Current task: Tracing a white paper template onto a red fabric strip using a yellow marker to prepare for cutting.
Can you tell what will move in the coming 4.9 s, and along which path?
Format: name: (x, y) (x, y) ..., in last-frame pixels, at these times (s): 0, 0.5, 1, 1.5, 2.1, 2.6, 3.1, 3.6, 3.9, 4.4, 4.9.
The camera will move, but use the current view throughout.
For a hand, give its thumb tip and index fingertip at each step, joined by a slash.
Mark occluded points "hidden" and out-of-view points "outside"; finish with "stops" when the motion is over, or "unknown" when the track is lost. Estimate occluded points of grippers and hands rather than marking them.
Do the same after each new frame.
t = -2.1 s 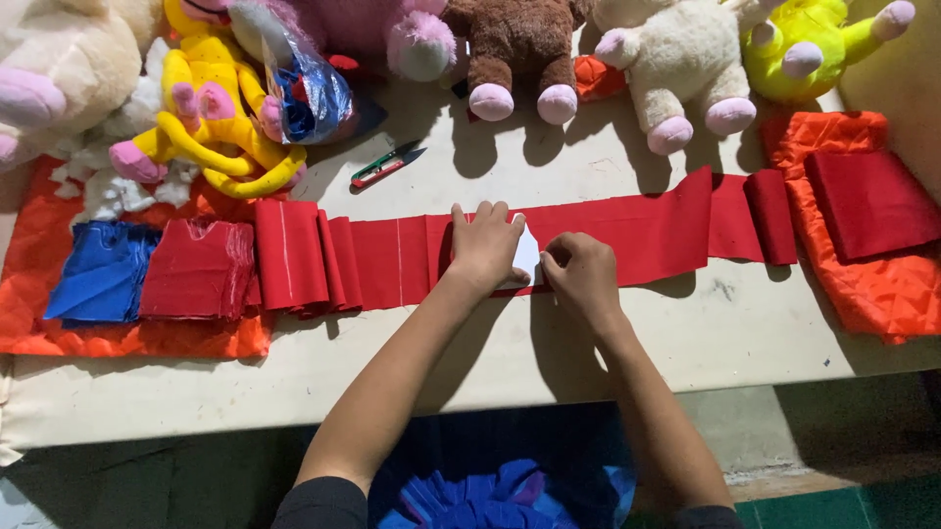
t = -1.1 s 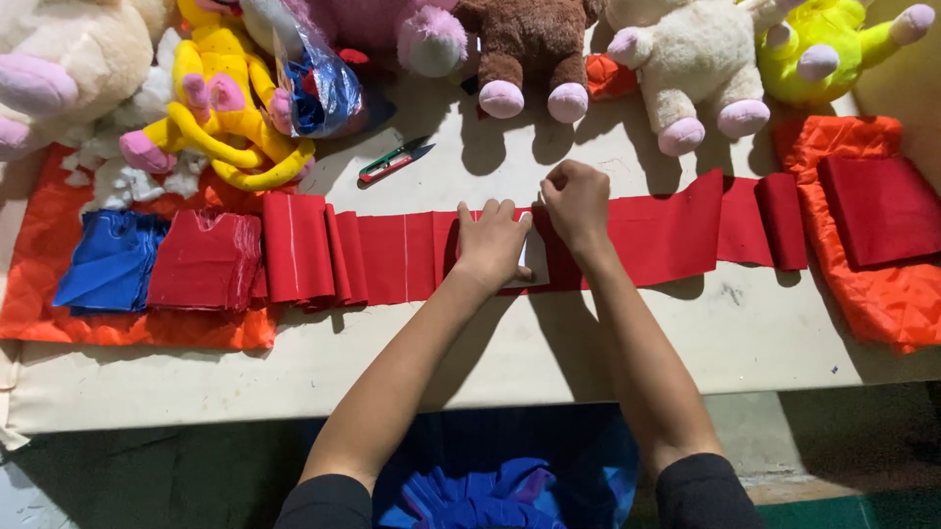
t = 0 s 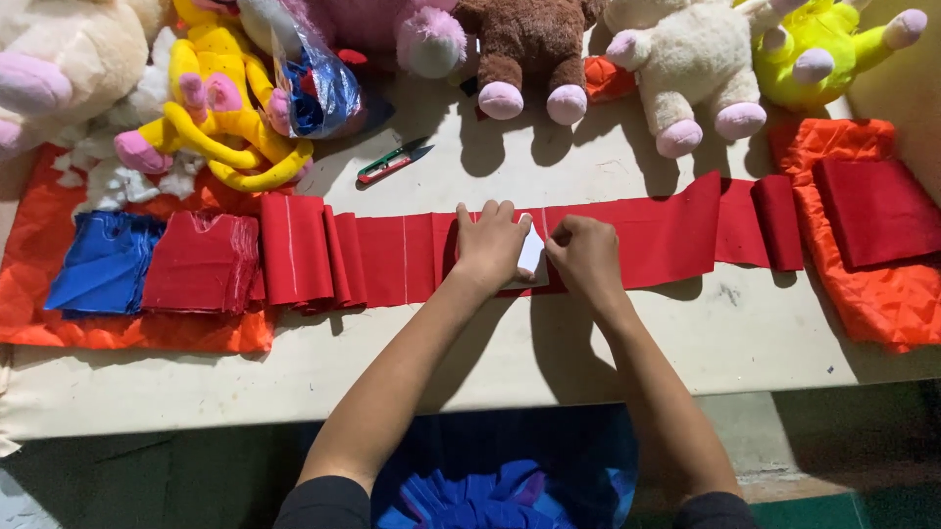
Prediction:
yellow marking chalk: (548, 242) (559, 295) (619, 194) (543, 238) (530, 242) (579, 206) (586, 181) (587, 193) (583, 195) stops
long red fabric strip: (532, 247) (532, 247) (532, 247) (509, 255) (496, 250) (508, 249) (514, 242) stops
left hand: (527, 278)/(526, 222) (530, 282)/(526, 223) (552, 281)/(542, 239) (504, 273)/(460, 214) (472, 270)/(450, 212) (526, 269)/(518, 233) (519, 244)/(502, 199) (511, 257)/(499, 212) (512, 260)/(501, 214) (510, 263)/(498, 205) (499, 268)/(489, 217)
right hand: (551, 241)/(553, 236) (562, 290)/(563, 284) (630, 192)/(628, 192) (545, 243)/(546, 235) (534, 240)/(534, 235) (588, 205)/(585, 203) (597, 177)/(592, 175) (594, 189)/(591, 186) (590, 191)/(587, 187) stops

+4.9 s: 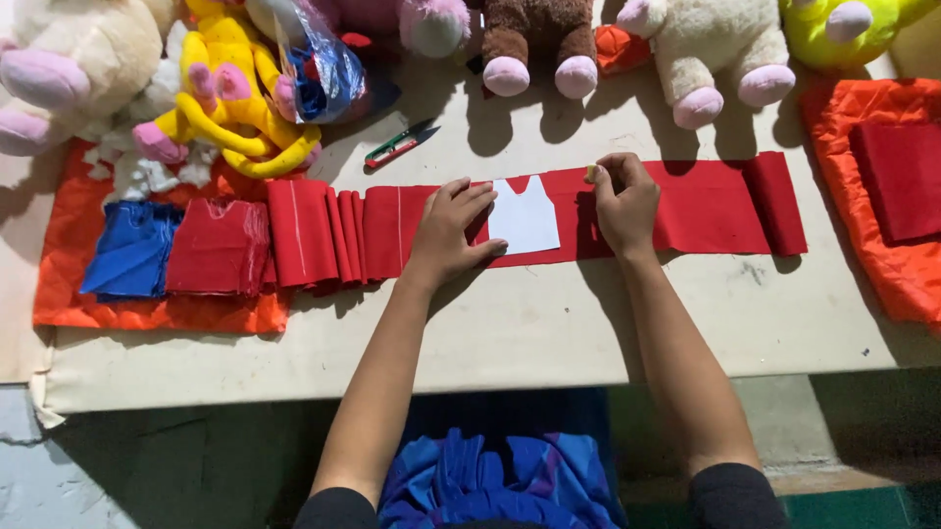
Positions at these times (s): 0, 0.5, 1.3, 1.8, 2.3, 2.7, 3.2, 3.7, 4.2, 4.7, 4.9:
yellow marking chalk: (591, 173) (587, 173) (581, 175) (543, 202) (540, 203) (539, 203) (539, 203) (539, 203) (540, 202) (580, 174) (579, 177)
left hand: (506, 247)/(495, 195) (505, 246)/(500, 197) (500, 240)/(493, 190) (500, 256)/(491, 197) (496, 255)/(488, 199) (495, 254)/(486, 201) (496, 254)/(486, 201) (496, 254)/(485, 200) (493, 250)/(485, 200) (452, 185)/(455, 172) (497, 214)/(496, 196)
right hand: (597, 168)/(596, 166) (594, 167)/(591, 164) (585, 170)/(584, 167) (553, 205)/(553, 194) (547, 205)/(547, 196) (546, 205)/(544, 198) (547, 203)/(546, 197) (551, 204)/(548, 197) (551, 203)/(547, 196) (585, 172)/(586, 171) (583, 173)/(584, 173)

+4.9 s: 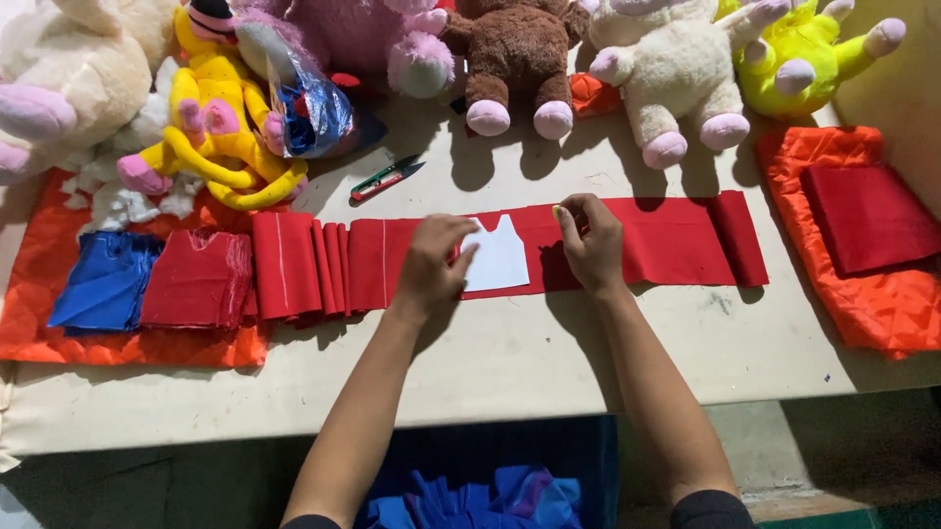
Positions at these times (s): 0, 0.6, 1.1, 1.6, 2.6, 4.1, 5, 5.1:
yellow marking chalk: (557, 212) (548, 220) (551, 216) (549, 216) (548, 219) (529, 262) (539, 195) (538, 206)
left hand: (480, 247)/(479, 229) (505, 265)/(508, 240) (510, 261)/(511, 242) (446, 218)/(453, 211) (506, 269)/(507, 244) (516, 272)/(513, 231) stops
right hand: (561, 209)/(562, 208) (547, 221)/(549, 217) (547, 218)/(552, 211) (546, 222)/(549, 208) (547, 224)/(548, 209) (537, 258)/(534, 254) (542, 203)/(538, 192) (543, 213)/(537, 202)

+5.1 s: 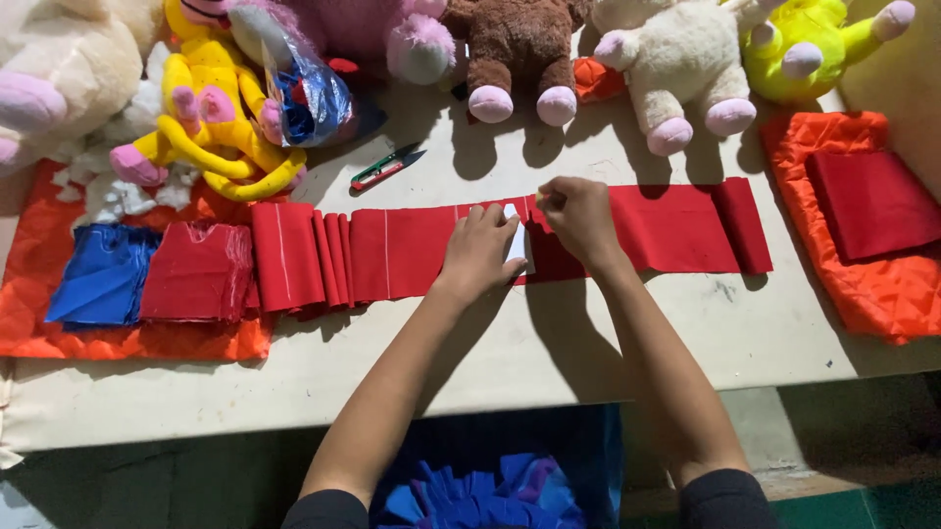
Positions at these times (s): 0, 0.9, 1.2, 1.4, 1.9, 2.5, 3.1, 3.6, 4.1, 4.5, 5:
white paper vest template: (509, 242) (509, 242) (509, 242) (509, 242) (509, 242) (564, 224) (531, 231) (522, 237) stops
yellow marking chalk: (541, 197) (536, 265) (545, 294) (593, 236) (503, 266) (562, 243) (571, 216) (612, 172) (591, 186) stops
long red fabric strip: (503, 242) (503, 242) (503, 242) (503, 242) (503, 242) (486, 244) stops
left hand: (521, 263)/(515, 223) (520, 262)/(515, 222) (521, 263)/(515, 222) (524, 265)/(517, 227) (444, 214)/(440, 196) (419, 223)/(394, 184) (524, 307)/(520, 268) (512, 265)/(508, 218) (494, 263)/(491, 218) (497, 262)/(499, 218) (502, 267)/(499, 222)
right hand: (546, 204)/(540, 193) (541, 276)/(537, 257) (551, 306)/(548, 289) (596, 247)/(596, 230) (514, 275)/(512, 267) (567, 253)/(566, 244) (574, 224)/(572, 211) (612, 178)/(615, 175) (592, 191)/(593, 189) stops

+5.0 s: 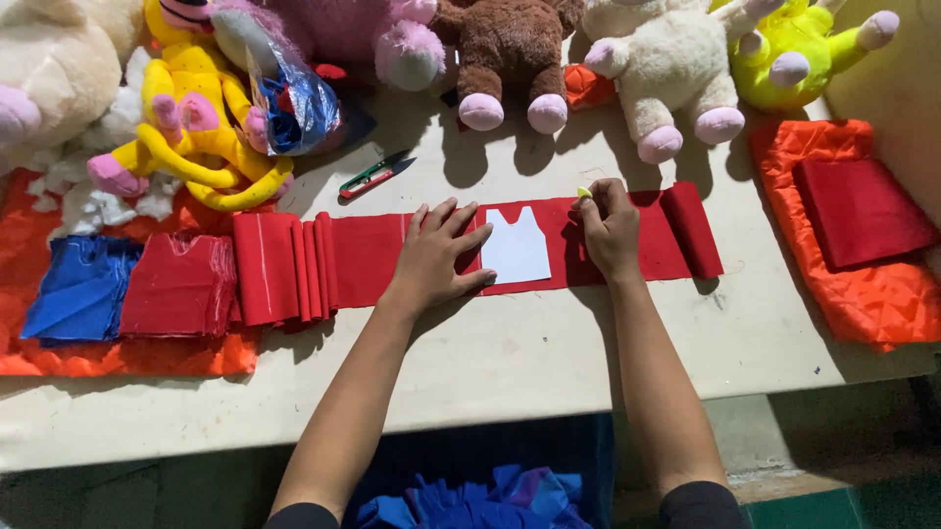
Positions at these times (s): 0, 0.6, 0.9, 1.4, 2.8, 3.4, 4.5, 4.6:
yellow marking chalk: (582, 193) (581, 192) (575, 194) (567, 208) (561, 228) (551, 252) (550, 240) (550, 236)
left hand: (494, 275)/(491, 229) (519, 271)/(522, 233) (515, 270)/(515, 231) (510, 261)/(515, 229) (534, 266)/(528, 257) (532, 271)/(529, 231) (532, 274)/(522, 242) (532, 273)/(522, 242)
right hand: (585, 199)/(585, 195) (580, 199)/(582, 194) (579, 204)/(580, 195) (574, 213)/(571, 199) (561, 226)/(564, 217) (551, 250)/(553, 244) (549, 243)/(553, 241) (549, 238)/(553, 237)

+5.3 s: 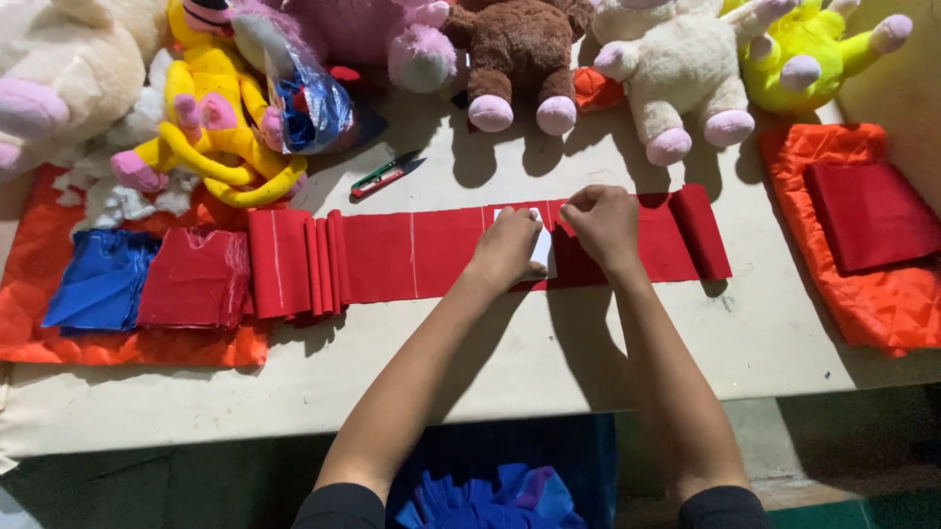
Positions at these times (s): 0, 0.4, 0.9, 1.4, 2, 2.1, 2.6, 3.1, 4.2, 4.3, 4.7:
yellow marking chalk: (560, 210) (553, 225) (555, 268) (630, 210) (527, 260) (552, 247) (563, 241) (544, 250) (574, 222) (579, 219) (564, 221)
long red fabric strip: (484, 250) (484, 250) (484, 250) (484, 250) (465, 253) (462, 251) (450, 255) stops
left hand: (537, 278)/(530, 244) (538, 274)/(532, 241) (539, 275)/(530, 241) (519, 251)/(522, 228) (450, 257)/(429, 216) (437, 252)/(414, 213) (438, 250)/(421, 217) (500, 262)/(500, 225) (502, 252)/(499, 234) (499, 255)/(497, 232) (505, 266)/(497, 226)
right hand: (566, 209)/(565, 205) (561, 226)/(557, 220) (557, 259)/(562, 258) (634, 207)/(637, 203) (532, 265)/(530, 255) (552, 259)/(555, 244) (564, 244)/(568, 238) (545, 256)/(548, 241) (579, 219)/(580, 219) (586, 216)/(585, 215) (569, 218)/(570, 217)

